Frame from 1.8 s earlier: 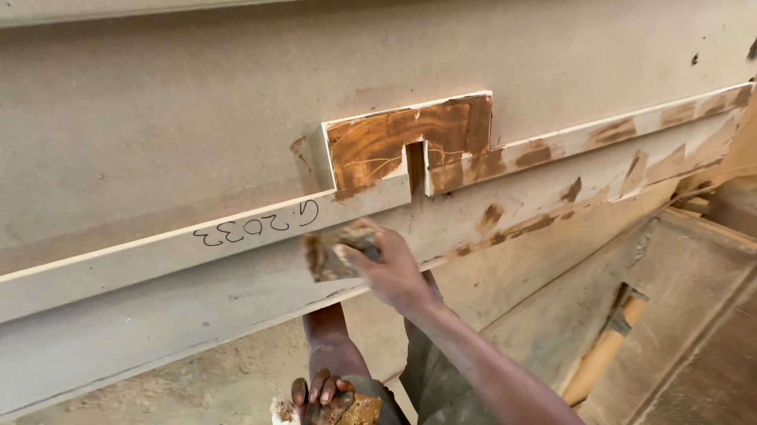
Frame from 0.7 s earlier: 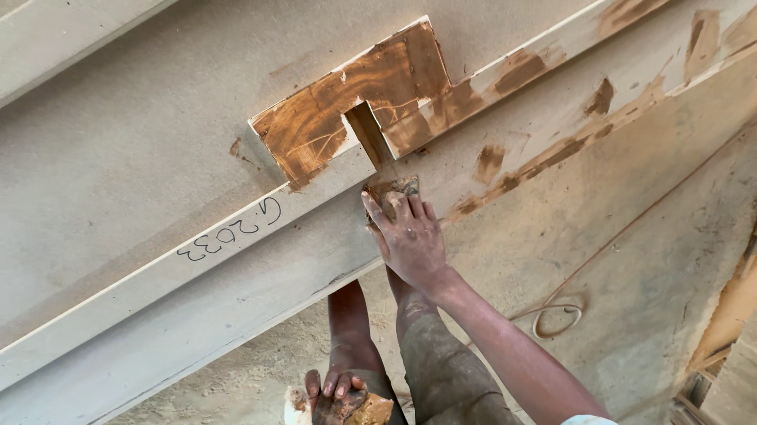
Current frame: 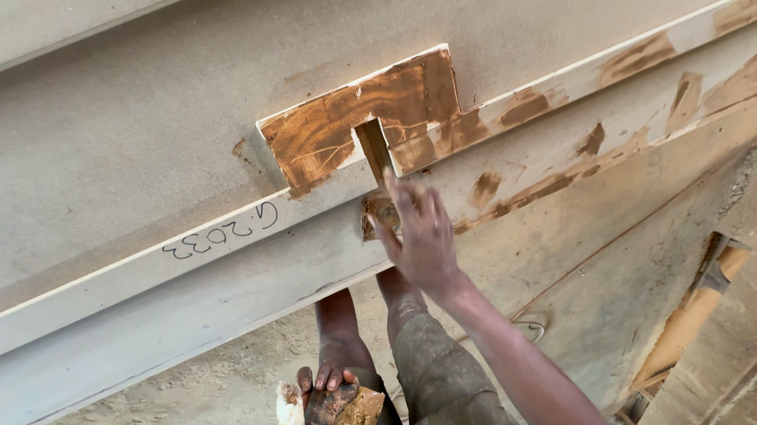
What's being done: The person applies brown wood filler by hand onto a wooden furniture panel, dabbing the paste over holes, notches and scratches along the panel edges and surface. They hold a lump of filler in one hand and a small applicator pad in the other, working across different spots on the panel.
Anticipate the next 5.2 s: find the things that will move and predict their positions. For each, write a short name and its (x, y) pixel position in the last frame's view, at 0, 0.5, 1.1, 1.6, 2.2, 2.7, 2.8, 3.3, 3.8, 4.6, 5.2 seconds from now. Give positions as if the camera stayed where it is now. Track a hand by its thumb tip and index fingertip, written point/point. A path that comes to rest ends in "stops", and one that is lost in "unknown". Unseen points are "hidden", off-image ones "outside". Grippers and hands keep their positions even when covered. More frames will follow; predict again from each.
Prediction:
metal plate with lump of brown filler: (348, 405) (352, 401) (353, 399) (360, 391) (359, 396) (371, 391) (379, 388) (372, 386) (366, 364) (317, 306) (327, 308)
left hand: (299, 389)/(304, 396) (308, 382)/(312, 387) (306, 377)/(312, 380) (307, 379)/(313, 380) (309, 379)/(314, 378) (326, 371)/(329, 367) (334, 375)/(333, 362) (322, 372)/(330, 362) (308, 355)/(326, 337) (249, 303)/(264, 278) (263, 307)/(279, 279)
right hand: (369, 216)/(388, 167) (359, 159)/(369, 104) (343, 145)/(353, 92) (350, 155)/(362, 91) (405, 235)/(406, 195) (405, 238)/(404, 207) (404, 237)/(403, 214) (404, 231)/(398, 205) (395, 258)/(385, 227) (396, 228)/(380, 186) (386, 129)/(372, 86)

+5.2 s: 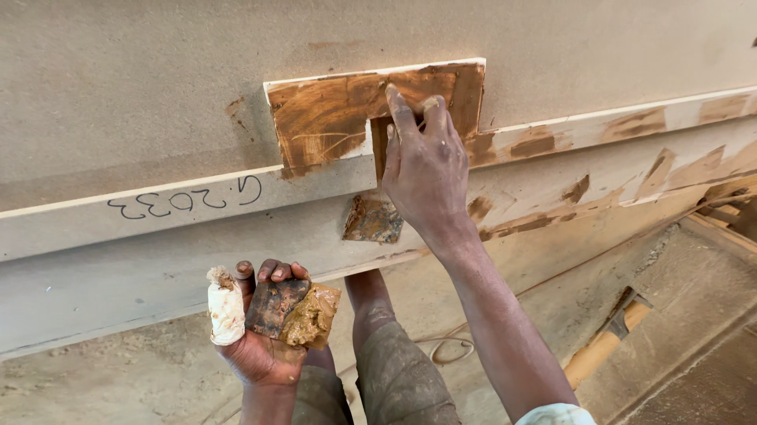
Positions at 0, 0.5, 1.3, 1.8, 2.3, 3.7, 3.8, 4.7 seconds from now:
small filler-stained scraper blade: (373, 220) (373, 220) (376, 228) (353, 248) (369, 175) (390, 210) (396, 228) (458, 208)
metal plate with lump of brown filler: (293, 312) (288, 330) (300, 356) (338, 336) (294, 345) (285, 343) stops
left hand: (221, 300)/(245, 271) (221, 318)/(241, 297) (240, 341)/(258, 324) (285, 323)/(302, 302) (249, 326)/(266, 310) (241, 323)/(258, 309) stops
right hand: (396, 138)/(393, 90) (393, 207)/(401, 183) (390, 244)/(407, 218) (358, 254)/(362, 238) (387, 187)/(370, 146) (401, 227)/(395, 196) (403, 233)/(401, 210) (458, 222)/(462, 202)

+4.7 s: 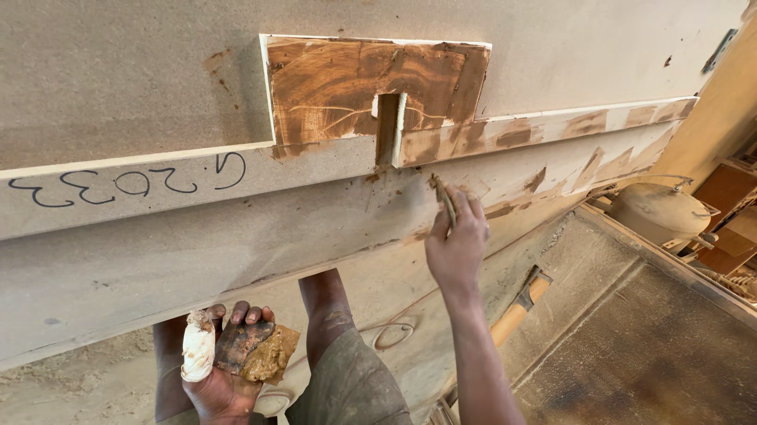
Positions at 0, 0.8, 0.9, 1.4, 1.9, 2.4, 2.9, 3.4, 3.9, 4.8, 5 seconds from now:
small filler-stained scraper blade: (444, 197) (383, 208) (378, 184) (305, 213) (364, 160) (337, 159) (381, 185) (369, 164) (290, 179) (388, 173) (385, 164)
metal plate with lump of brown filler: (257, 351) (256, 350) (255, 353) (248, 357) (238, 360) (146, 416) outside outside outside outside outside
left hand: (199, 332)/(220, 313) (196, 334)/(215, 316) (197, 338)/(215, 316) (187, 338)/(208, 320) (176, 345)/(198, 323) (54, 410)/(97, 391) outside outside outside (73, 424)/(90, 420) (74, 424)/(89, 420)
right hand: (442, 211)/(445, 191) (385, 226)/(388, 189) (383, 199)/(383, 156) (321, 242)/(304, 198) (376, 173)/(382, 144) (350, 189)/(336, 149) (385, 199)/(388, 164) (362, 186)/(395, 149) (288, 208)/(311, 162) (402, 182)/(391, 153) (397, 181)/(394, 150)

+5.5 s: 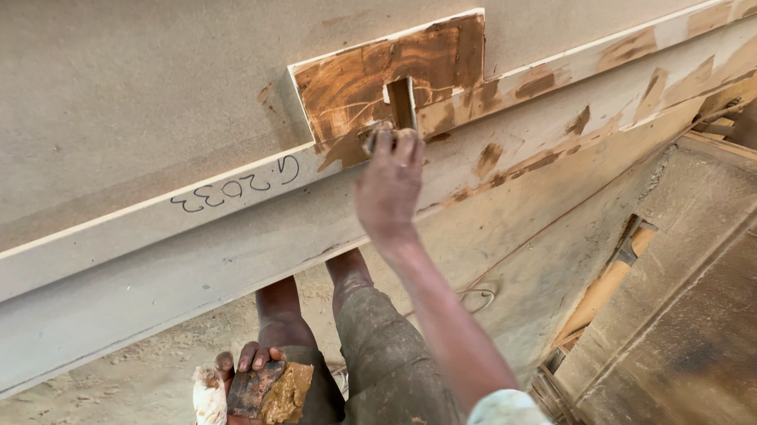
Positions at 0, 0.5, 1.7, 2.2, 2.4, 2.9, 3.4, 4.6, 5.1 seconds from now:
small filler-stained scraper blade: (376, 139) (423, 151) (403, 134) (264, 184) (296, 191) (400, 144) (318, 179) (233, 234) (269, 196)
metal plate with lump of brown filler: (270, 392) (265, 388) (259, 394) (209, 413) (197, 414) (250, 399) (256, 401) outside outside
left hand: (222, 391)/(228, 365) (205, 385)/(220, 368) (200, 382)/(219, 371) (143, 389)/(157, 387) (142, 389)/(145, 395) (180, 398)/(203, 380) (177, 400)/(205, 377) outside outside
right hand: (374, 166)/(384, 128) (428, 156)/(423, 145) (407, 149)/(407, 119) (276, 194)/(259, 167) (300, 201)/(291, 181) (405, 154)/(403, 130) (325, 187)/(315, 167) (248, 253)/(213, 213) (262, 218)/(253, 185)

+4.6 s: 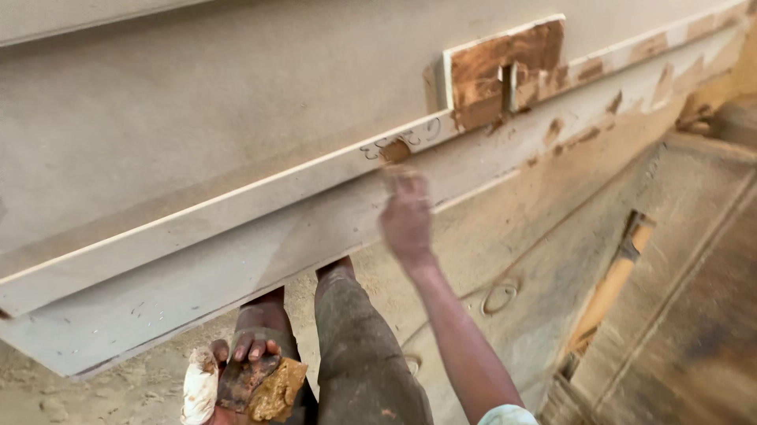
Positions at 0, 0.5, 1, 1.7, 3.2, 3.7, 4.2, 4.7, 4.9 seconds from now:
small filler-stained scraper blade: (394, 179) (414, 153) (433, 131) (427, 138) (325, 169) (350, 159) (260, 216) (326, 174) (320, 178)
metal plate with lump of brown filler: (261, 385) (253, 387) (298, 370) (318, 354) (229, 415) outside outside (205, 411) (211, 402)
left hand: (197, 355)/(221, 356) (190, 400)/(201, 368) (235, 362)/(258, 349) (257, 353)/(276, 343) (159, 421)/(186, 412) outside outside (129, 415)/(160, 397) (138, 395)/(166, 383)
right hand: (401, 196)/(383, 162) (408, 171)/(401, 146) (439, 153)/(427, 123) (430, 158)/(422, 127) (327, 183)/(322, 168) (343, 165)/(341, 150) (266, 229)/(246, 205) (333, 187)/(332, 169) (320, 190)/(321, 170)

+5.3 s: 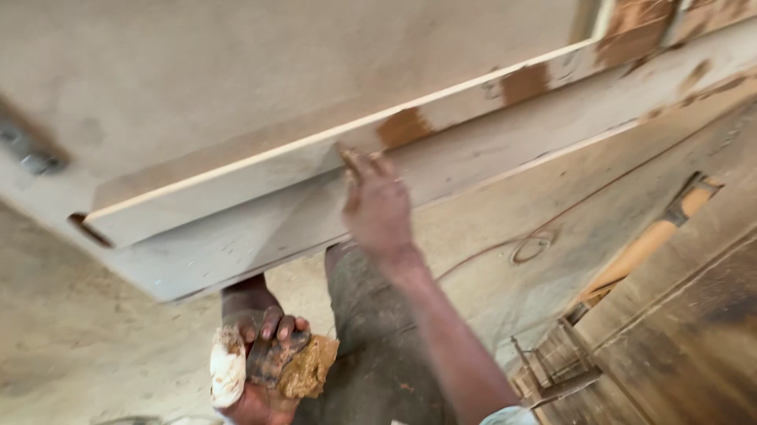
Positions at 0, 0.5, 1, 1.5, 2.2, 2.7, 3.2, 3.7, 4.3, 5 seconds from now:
small filler-stained scraper blade: (349, 161) (296, 173) (301, 166) (231, 221) (280, 225) (315, 219) (288, 203) (157, 243) (120, 271) (153, 272)
metal plate with lump of brown filler: (292, 362) (191, 404) (145, 421) (129, 371) (100, 280) (218, 368) (162, 364) (132, 374) (122, 366) (111, 364)
left hand: (224, 358)/(247, 340) (110, 400)/(145, 393) (70, 417)/(101, 411) (129, 311)/(144, 311) outside (169, 341)/(168, 338) (119, 336)/(150, 329) (87, 349)/(114, 336) (81, 340)/(102, 326) (61, 339)/(90, 324)
right hand: (356, 174)/(353, 150) (305, 192)/(299, 163) (309, 186)/(298, 149) (243, 243)/(233, 209) (280, 236)/(274, 214) (318, 223)/(314, 203) (279, 216)/(282, 193) (165, 261)/(159, 231) (124, 285)/(119, 248) (183, 291)/(151, 246)

